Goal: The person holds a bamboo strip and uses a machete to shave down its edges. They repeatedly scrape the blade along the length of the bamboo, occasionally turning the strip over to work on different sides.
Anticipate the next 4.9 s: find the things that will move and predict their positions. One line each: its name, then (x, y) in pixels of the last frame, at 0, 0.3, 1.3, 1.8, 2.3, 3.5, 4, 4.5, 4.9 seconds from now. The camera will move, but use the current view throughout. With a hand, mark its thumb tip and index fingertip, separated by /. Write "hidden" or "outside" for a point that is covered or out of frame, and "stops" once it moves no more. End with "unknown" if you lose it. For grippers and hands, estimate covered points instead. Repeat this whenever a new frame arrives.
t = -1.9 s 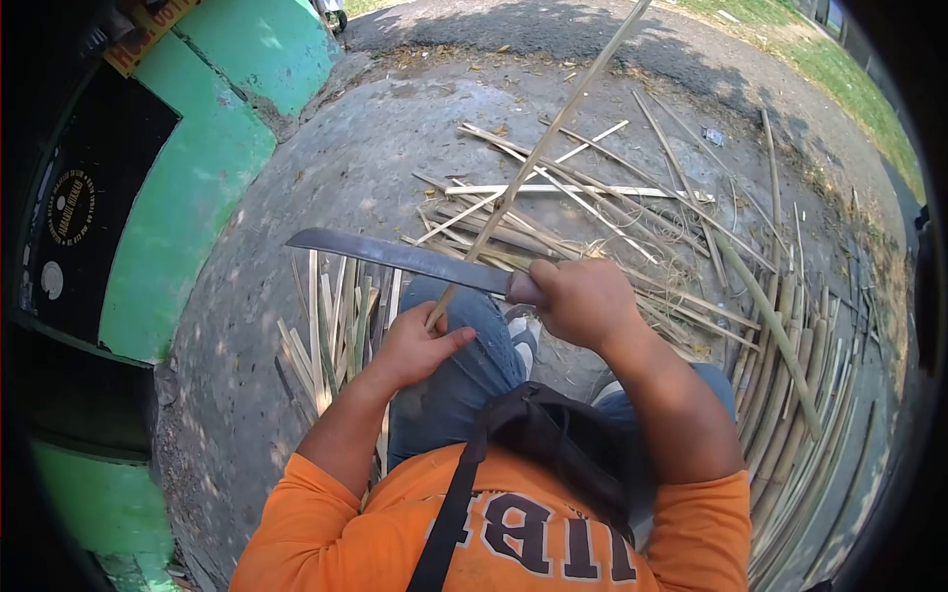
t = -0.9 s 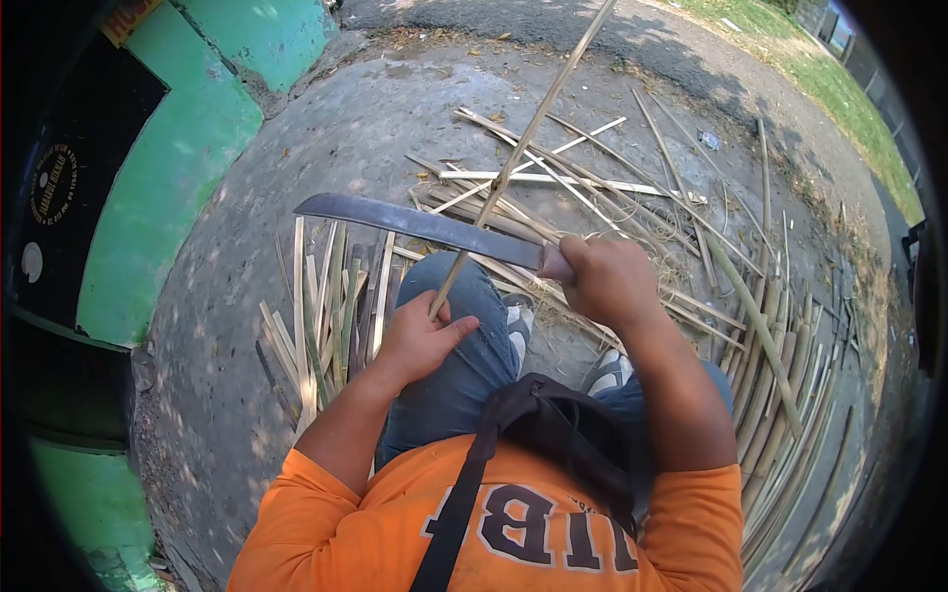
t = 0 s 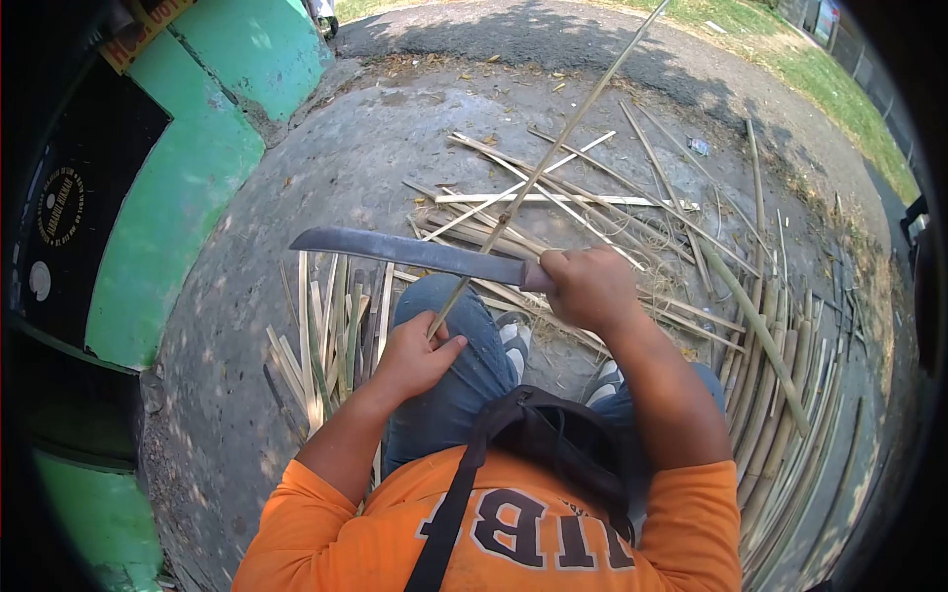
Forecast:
machete: (444, 258) (462, 229) (431, 295) (430, 306) (407, 331) (417, 326) (448, 242) (470, 200) (430, 297)
long thin bamboo strip: (542, 164) (556, 180) (504, 220) (527, 232) (509, 221) (496, 208) (500, 201) (510, 196) (512, 199)
left hand: (462, 342)/(438, 343) (454, 363)/(429, 361) (412, 398)/(399, 412) (432, 391)/(408, 399) (420, 378)/(407, 394) stops
right hand: (553, 278)/(557, 274) (574, 264)/(580, 259) (529, 294)/(535, 292) (529, 304)/(531, 300) (504, 320)/(510, 319) (519, 314)/(521, 307) (550, 274)/(556, 266) (569, 254)/(577, 248) (538, 296)/(543, 286)

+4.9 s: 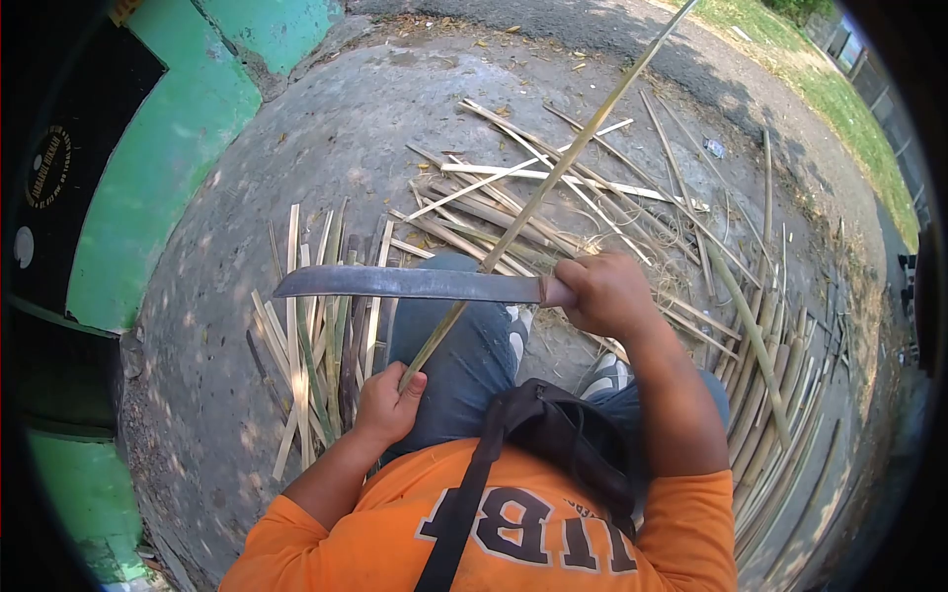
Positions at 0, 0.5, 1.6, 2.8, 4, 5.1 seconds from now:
machete: (447, 284) (478, 220) (483, 226) (444, 268) (420, 310) (440, 260)
long thin bamboo strip: (548, 184) (551, 181) (549, 170) (525, 182) (526, 181) (509, 182)
right hand: (567, 295)/(575, 284) (590, 269)/(597, 262) (598, 263)/(605, 256) (557, 294)/(566, 285) (530, 299)/(534, 294) (551, 276)/(562, 271)

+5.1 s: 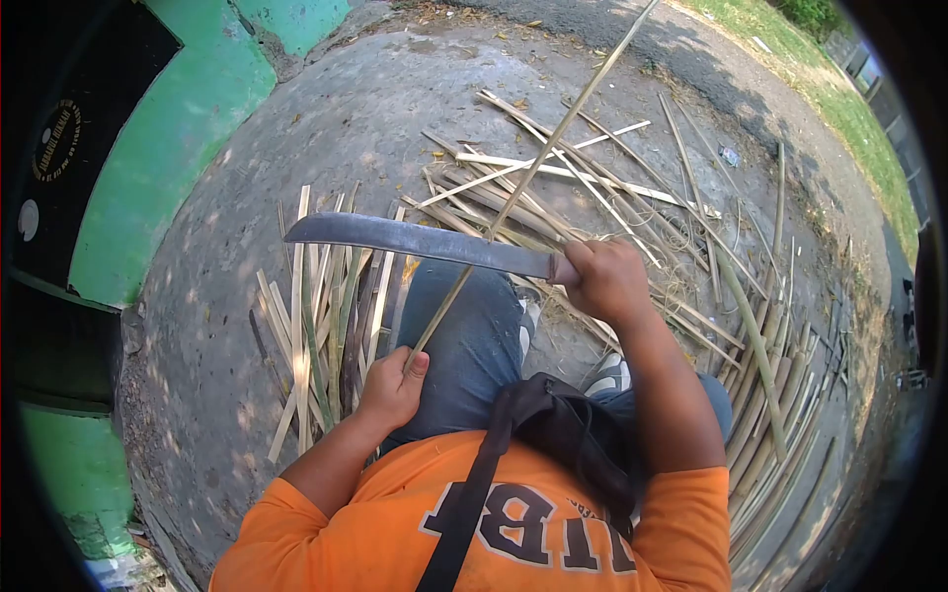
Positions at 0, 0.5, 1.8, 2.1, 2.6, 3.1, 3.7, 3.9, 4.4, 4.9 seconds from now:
machete: (456, 247) (459, 230) (492, 207) (464, 235) (515, 182) (552, 144) (465, 276) (579, 124) (484, 253) (531, 169)
long thin bamboo strip: (530, 173) (546, 177) (564, 172) (558, 173) (569, 176) (577, 179) (587, 177) (586, 172) (594, 179) (590, 171)
right hand: (567, 271)/(578, 266) (573, 265)/(583, 260) (600, 258)/(607, 255) (580, 276)/(586, 267) (616, 258)/(623, 250) (627, 240)/(633, 234) (586, 278)/(595, 269) (641, 226)/(655, 230) (608, 265)/(617, 259) (628, 241)/(641, 237)

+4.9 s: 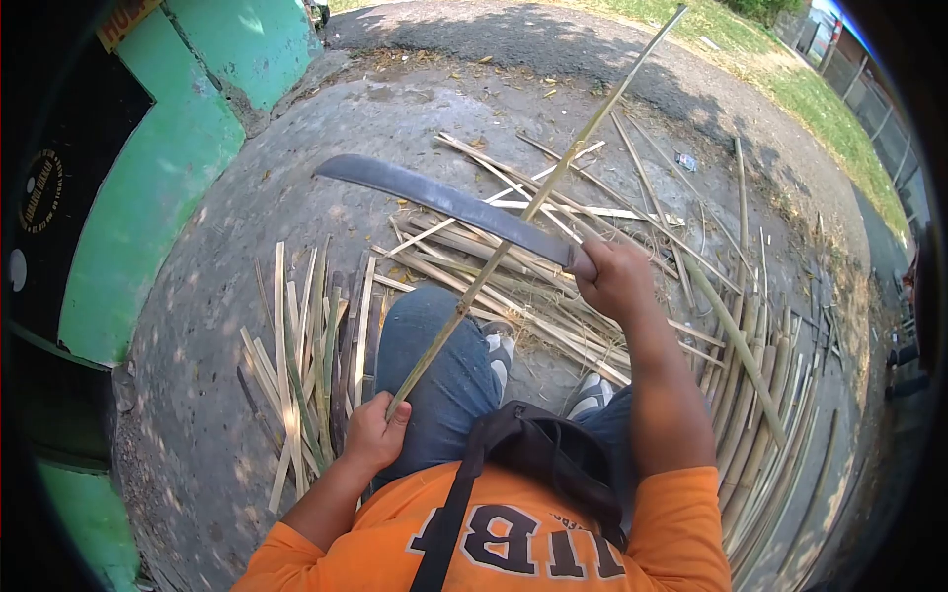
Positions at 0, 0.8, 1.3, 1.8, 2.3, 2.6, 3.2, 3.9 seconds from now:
machete: (477, 213) (486, 225) (635, 134) (448, 306) (455, 241) (447, 249) (442, 280) (477, 223)
long thin bamboo strip: (533, 206) (550, 203) (560, 205) (554, 208) (516, 197) (514, 210) (533, 214) (525, 214)
right hand: (576, 267)/(589, 261) (592, 264)/(599, 257) (651, 232)/(654, 221) (562, 306)/(565, 297) (560, 287)/(567, 280) (559, 285)/(565, 278) (558, 296)/(562, 286) (581, 271)/(587, 266)

